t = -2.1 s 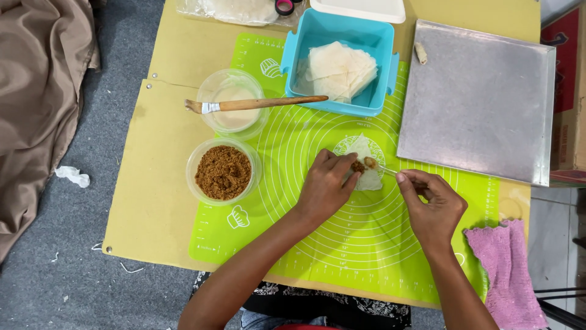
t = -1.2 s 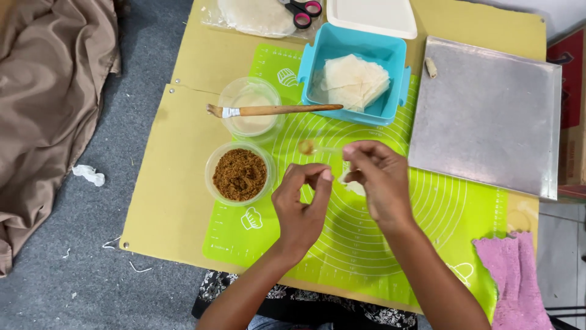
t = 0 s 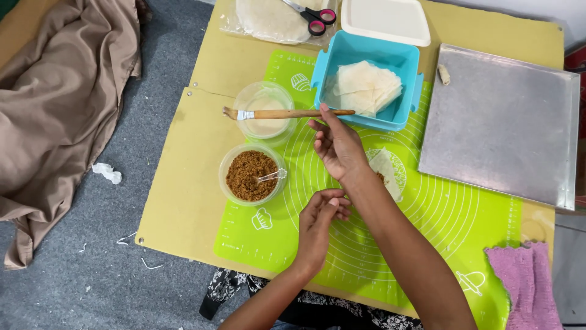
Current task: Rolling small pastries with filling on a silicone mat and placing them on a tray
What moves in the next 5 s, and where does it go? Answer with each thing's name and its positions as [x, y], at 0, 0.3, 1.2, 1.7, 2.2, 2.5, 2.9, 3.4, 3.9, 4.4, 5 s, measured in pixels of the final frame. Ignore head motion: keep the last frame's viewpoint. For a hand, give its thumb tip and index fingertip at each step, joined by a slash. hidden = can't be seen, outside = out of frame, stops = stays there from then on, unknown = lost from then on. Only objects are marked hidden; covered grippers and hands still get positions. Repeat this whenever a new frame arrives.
wooden-handled brush: [289, 114] [290, 116] [305, 114] [307, 112] [298, 119] [295, 122] [301, 114] [295, 118] [296, 127] [335, 110] [344, 117]
left hand: [335, 199]/[345, 194] [333, 195]/[342, 190] [341, 195]/[346, 188] [347, 191]/[352, 183] [349, 191]/[352, 185] [351, 191]/[355, 185] [357, 195]/[361, 189] [355, 197]/[360, 191] [356, 195]/[361, 189] [353, 194]/[359, 181] [356, 192]/[363, 180]
right hand: [322, 106]/[319, 112] [322, 109]/[317, 118] [315, 114]/[314, 110] [329, 101]/[320, 110] [308, 118]/[305, 114] [306, 124]/[302, 116] [313, 116]/[307, 110] [302, 124]/[298, 115] [306, 129]/[297, 122] [366, 100]/[356, 108] [379, 108]/[374, 118]

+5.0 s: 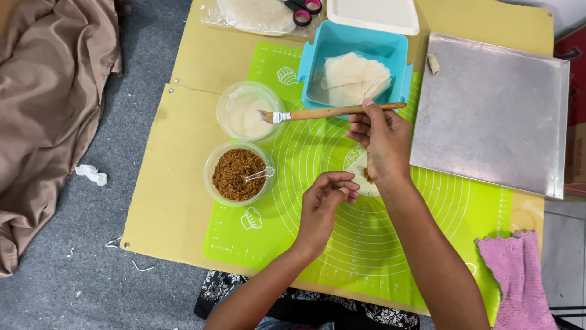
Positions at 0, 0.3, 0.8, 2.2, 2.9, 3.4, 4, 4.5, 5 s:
wooden-handled brush: [331, 112] [351, 107] [461, 162] [437, 192] [435, 195] [434, 193] [431, 190] [432, 184] [435, 190]
thin pastry wrapper with filling: [365, 175] [365, 175] [365, 175] [371, 172] [374, 173] [375, 171] [374, 165] stops
left hand: [345, 189]/[351, 177] [341, 182]/[348, 169] [355, 170]/[361, 156] [357, 178]/[359, 153] stops
right hand: [366, 102]/[361, 112] [396, 100]/[390, 110] [500, 163]/[491, 171] [455, 205]/[456, 198] [452, 211]/[453, 204] [455, 210]/[455, 201] [450, 203]/[449, 194] [450, 199]/[450, 190] [455, 205]/[456, 196]

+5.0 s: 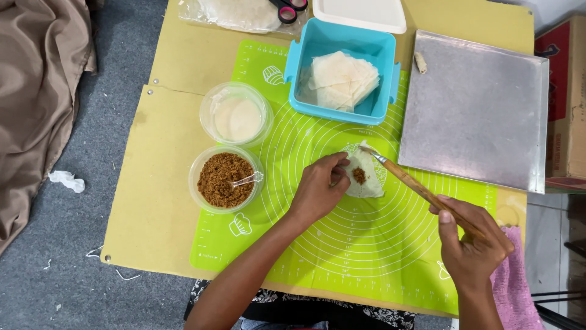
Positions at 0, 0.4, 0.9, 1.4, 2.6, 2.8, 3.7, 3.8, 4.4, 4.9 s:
wooden-handled brush: [425, 192] [443, 168] [284, 108] [272, 97] [241, 113] stops
thin pastry wrapper with filling: [362, 174] [341, 179] [341, 179] [341, 179] [341, 179] [341, 179] [374, 173] [374, 173] [375, 174] [381, 171]
left hand: [343, 179]/[347, 155] [340, 177]/[345, 156] [319, 174]/[323, 147] [310, 171]/[311, 146] [320, 178]/[319, 159] [322, 183]/[322, 161] [333, 169]/[354, 172] [334, 169]/[357, 171] [352, 164]/[363, 161] [344, 198]/[363, 185]
right hand: [445, 208]/[445, 199] [493, 178]/[482, 181] [311, 94]/[305, 109] [290, 81]/[287, 96] [272, 108]/[273, 116] [318, 118]/[316, 115] [353, 186]/[354, 182] [363, 185]/[362, 184] [366, 187]/[368, 189] [372, 191]/[377, 186]

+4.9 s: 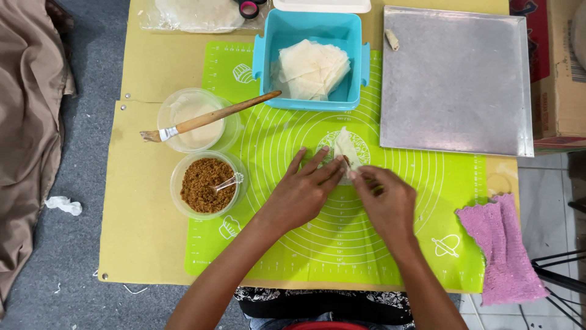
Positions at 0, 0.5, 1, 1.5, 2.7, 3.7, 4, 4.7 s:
thin pastry wrapper with filling: [346, 156] [347, 156] [344, 157] [341, 157] [333, 151] [343, 155] [341, 153] [347, 154]
left hand: [326, 187]/[344, 171] [324, 189]/[345, 171] [327, 191]/[348, 175] [325, 190]/[347, 174] [323, 188]/[338, 177] [335, 174]/[333, 177] [334, 179]/[330, 178] [336, 168]/[332, 171]
right hand: [352, 176]/[357, 170] [359, 180]/[368, 180] [356, 183]/[364, 179] [363, 176]/[367, 172] [354, 184]/[338, 169] [353, 177]/[350, 176] [352, 171]/[350, 169] [350, 176]/[350, 171]

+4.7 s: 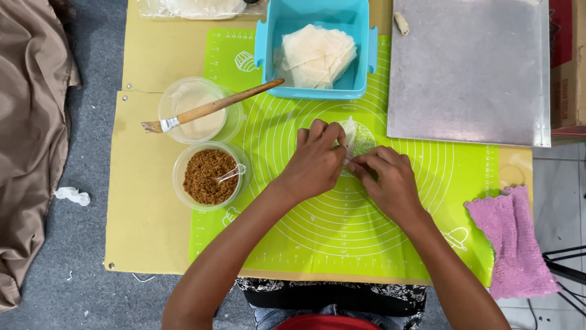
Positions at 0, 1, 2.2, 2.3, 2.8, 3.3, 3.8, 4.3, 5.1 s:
left hand: [339, 160]/[335, 163] [336, 162]/[333, 163] [338, 159]/[333, 161] [338, 159]/[333, 159] [337, 156]/[337, 158] [339, 153]/[333, 159] [341, 150]/[334, 154] [338, 149]/[335, 145] [329, 150]/[330, 151]
right hand: [353, 168]/[353, 162] [347, 158]/[348, 143] [353, 165]/[356, 160] [354, 164]/[358, 161] [354, 162]/[351, 165] [353, 155]/[353, 155] [353, 153]/[354, 150] [353, 150]/[356, 144] [350, 148]/[348, 148]

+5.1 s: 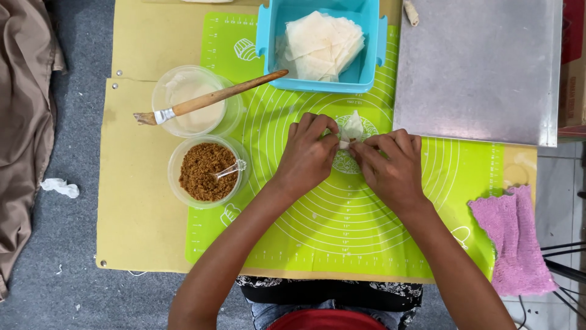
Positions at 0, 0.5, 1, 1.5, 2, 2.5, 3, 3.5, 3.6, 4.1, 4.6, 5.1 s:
left hand: [333, 147]/[334, 148] [336, 148]/[336, 143] [333, 144]/[335, 147] [331, 142]/[330, 144] [338, 148]/[343, 141] [343, 145]/[345, 147] [347, 144]/[345, 145] [346, 138]/[342, 134] [345, 138]/[345, 135] [349, 144]/[344, 145] stops
right hand: [356, 145]/[354, 145] [357, 146]/[351, 146] [360, 150]/[354, 151] [359, 150]/[350, 150] [359, 145]/[354, 147] [360, 149]/[360, 143] [366, 145]/[363, 142] [365, 142]/[366, 138] [366, 141]/[367, 137] [369, 143]/[367, 136] [360, 142]/[362, 142] [361, 138]/[363, 141]

